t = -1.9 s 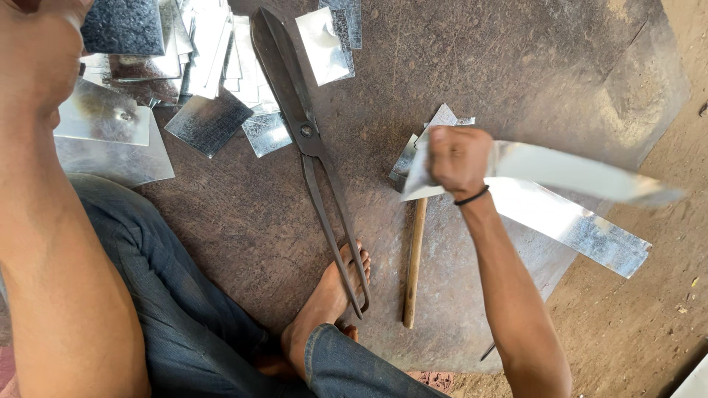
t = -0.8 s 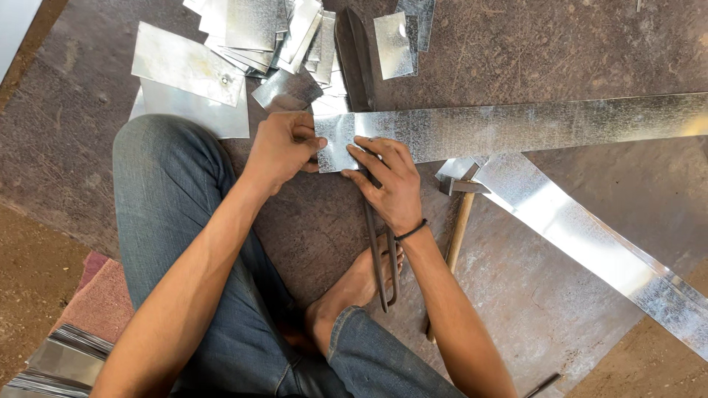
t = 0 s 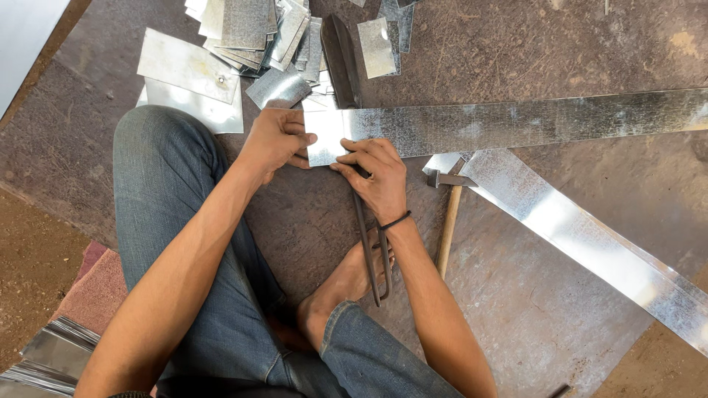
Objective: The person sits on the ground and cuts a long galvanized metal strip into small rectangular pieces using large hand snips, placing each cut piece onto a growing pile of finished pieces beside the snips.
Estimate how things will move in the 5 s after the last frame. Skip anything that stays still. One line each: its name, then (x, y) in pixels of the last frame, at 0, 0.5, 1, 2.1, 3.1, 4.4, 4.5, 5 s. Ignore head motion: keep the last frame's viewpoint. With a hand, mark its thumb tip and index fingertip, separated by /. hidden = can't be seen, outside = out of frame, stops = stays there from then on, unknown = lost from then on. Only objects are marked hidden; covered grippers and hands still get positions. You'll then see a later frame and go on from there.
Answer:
long galvanized metal strip: (509, 124) (518, 126) (547, 74) (505, 48) (505, 51) (524, 40) (520, 48) (492, 59)
large iron hand snips: (353, 153) (353, 153) (381, 165) (377, 157) (380, 158) (369, 160) stops
small rectangular metal template piece: (325, 137) (327, 136) (340, 26) (350, 66) (350, 67) (229, 8) outside (303, 110)
left hand: (322, 134)/(322, 121) (324, 129)/(326, 116) (337, 15)/outside (337, 64)/(335, 62) (342, 60)/(341, 54) (211, 3)/outside outside (294, 107)/(294, 99)
right hand: (336, 167)/(343, 158) (338, 178)/(349, 164) (387, 262)/(392, 249) (383, 275)/(390, 254) (376, 208)/(374, 219) (399, 111)/(414, 32) (402, 116)/(411, 43) (335, 145)/(346, 70)

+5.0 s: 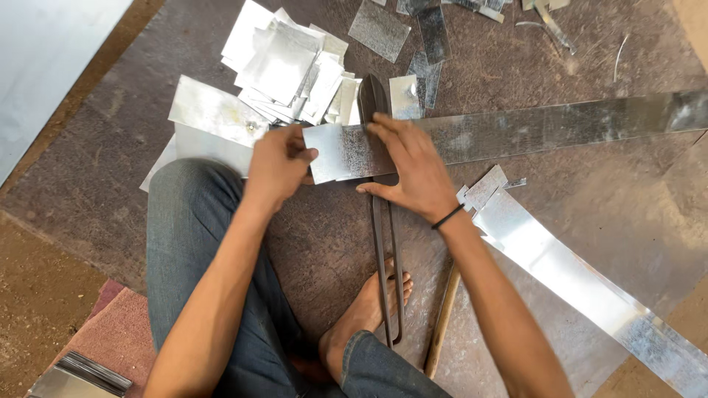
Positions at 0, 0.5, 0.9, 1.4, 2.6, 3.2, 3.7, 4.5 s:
long galvanized metal strip: (514, 130) (535, 139) (521, 136) (516, 110) (521, 92) (512, 102) (517, 102) (525, 101)
large iron hand snips: (379, 197) (379, 197) (379, 197) (376, 181) (383, 186) (390, 177) (381, 185) (378, 181)
small rectangular metal template piece: (325, 153) (346, 168) (344, 165) (353, 111) (362, 93) (366, 105) (331, 92) (260, 65)
left hand: (318, 150)/(317, 141) (334, 166)/(334, 159) (332, 166)/(331, 159) (338, 108)/(334, 88) (349, 81)/(343, 67) (353, 94)/(347, 86) unknown
right hand: (356, 192)/(373, 123) (353, 199)/(365, 167) (351, 195)/(364, 166) (370, 266)/(386, 246) (393, 290)/(393, 241) (398, 275)/(397, 245) (379, 234)/(380, 245) (431, 146)/(449, 76)

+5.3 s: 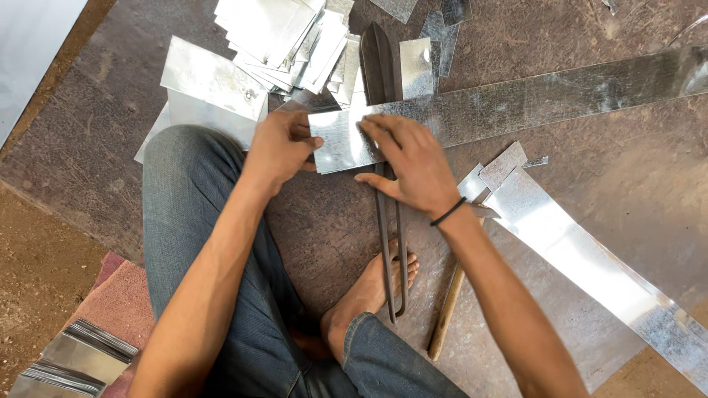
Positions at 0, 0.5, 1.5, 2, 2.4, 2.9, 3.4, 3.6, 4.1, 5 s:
long galvanized metal strip: (514, 107) (507, 107) (542, 32) (544, 56) (542, 63) (503, 80) (558, 57) (558, 57) (523, 98) (521, 105)
large iron hand snips: (384, 166) (384, 166) (403, 166) (402, 149) (403, 141) (396, 152) (379, 138) stops
small rectangular metal template piece: (332, 140) (337, 142) (349, 28) (370, 65) (378, 68) (372, 78) (279, 47) (258, 34) (312, 103) (344, 134)
left hand: (317, 140)/(320, 127) (326, 143)/(327, 134) outside/(326, 18) (355, 59)/(353, 41) (364, 58)/(351, 58) (362, 59)/(356, 65) (250, 24)/(247, 34) (228, 15)/(221, 12) (295, 109)/(293, 94) (332, 138)/(335, 131)
right hand: (355, 181)/(366, 120) (356, 173)/(359, 135) (412, 293)/(408, 247) (408, 271)/(403, 234) (408, 269)/(406, 239) (391, 226)/(385, 230) (403, 198)/(416, 187) (444, 113)/(475, 42) (411, 165)/(421, 85) (362, 177)/(382, 149)

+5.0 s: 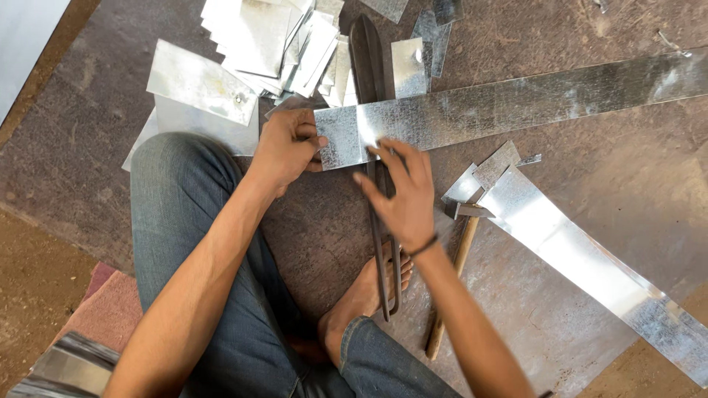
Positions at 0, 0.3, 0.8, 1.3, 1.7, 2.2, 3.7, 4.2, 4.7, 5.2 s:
long galvanized metal strip: (514, 106) (525, 81) (545, 25) (548, 47) (530, 58) (478, 77) (492, 115) (493, 114) (504, 115) (508, 109)
large iron hand snips: (376, 166) (378, 152) (392, 191) (389, 155) (392, 151) (382, 159) (377, 164) stops
small rectangular metal template piece: (337, 137) (346, 82) (348, 15) (362, 58) (367, 66) (360, 73) (312, 148) (330, 150) (333, 153) (332, 147)
left hand: (325, 140)/(328, 133) (325, 82)/(320, 56) (331, 14)/outside (347, 57)/(351, 42) (352, 63)/(354, 51) (337, 58)/(338, 42) (301, 154)/(300, 140) (319, 155)/(321, 140) (321, 157)/(324, 146) (321, 147)/(323, 132)
right hand: (357, 180)/(376, 152) (375, 242)/(386, 222) (385, 290)/(391, 276) (398, 282)/(398, 226) (392, 249)/(397, 219) (374, 220)/(385, 225) (342, 190)/(347, 151) (345, 182)/(350, 150) (348, 186)/(354, 155) (351, 187)/(365, 157)

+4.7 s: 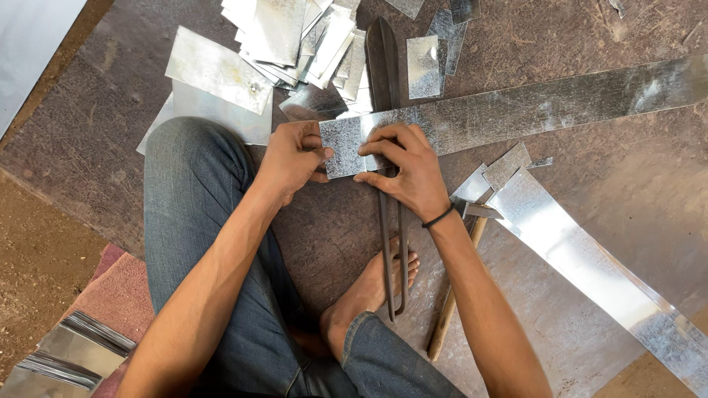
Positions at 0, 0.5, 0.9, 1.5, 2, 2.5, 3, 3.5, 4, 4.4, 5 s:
long galvanized metal strip: (518, 113) (522, 107) (542, 50) (533, 35) (537, 53) (506, 65) (570, 54) (573, 44) (528, 96) (520, 102) (511, 102)
large iron hand snips: (388, 157) (388, 157) (393, 156) (401, 173) (403, 144) (402, 140) (389, 143) stops
small rectangular metal template piece: (343, 147) (342, 141) (362, 36) (370, 35) (380, 55) (381, 66) (352, 46) (258, 7) (323, 139) (342, 150) (346, 151)
left hand: (331, 151)/(335, 140) (331, 140)/(335, 126) (341, 15)/(333, 29) (357, 7)/(346, 28) (367, 42)/(357, 49) (370, 48)/(365, 57) (325, 22)/(324, 21) (237, 4)/outside (311, 142)/(315, 128) (330, 154)/(331, 145) (333, 154)/(333, 143)
right hand: (357, 180)/(365, 149) (360, 181)/(376, 152) (387, 250)/(395, 239) (388, 281)/(400, 276) (405, 270)/(403, 233) (396, 222)/(390, 217) (380, 217)/(393, 214) (459, 92)/(478, 28) (388, 173)/(395, 135) (362, 179)/(370, 146) (364, 183)/(369, 154)

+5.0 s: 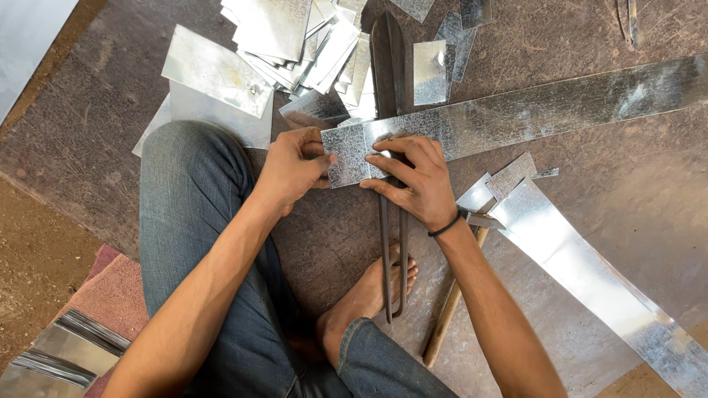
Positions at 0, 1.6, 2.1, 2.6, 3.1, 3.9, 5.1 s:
long galvanized metal strip: (518, 115) (553, 39) (565, 47) (562, 77) (523, 87) (565, 66) (525, 126)
large iron hand snips: (391, 160) (403, 179) (398, 179) (403, 155) (403, 154) (389, 159) (389, 159)
small rectangular metal template piece: (346, 156) (359, 23) (376, 38) (382, 70) (385, 78) (267, 30) (340, 158)
left hand: (333, 158)/(334, 146) outside (359, 28)/(351, 16) (368, 56)/(359, 65) (368, 59)/(366, 66) outside/(229, 9) (327, 158)/(330, 142)
right hand: (364, 189)/(370, 160) (390, 289)/(399, 270) (389, 284)/(399, 278) (399, 275)/(404, 253) (399, 238)/(403, 219) (433, 147)/(455, 107) (356, 191)/(363, 159)

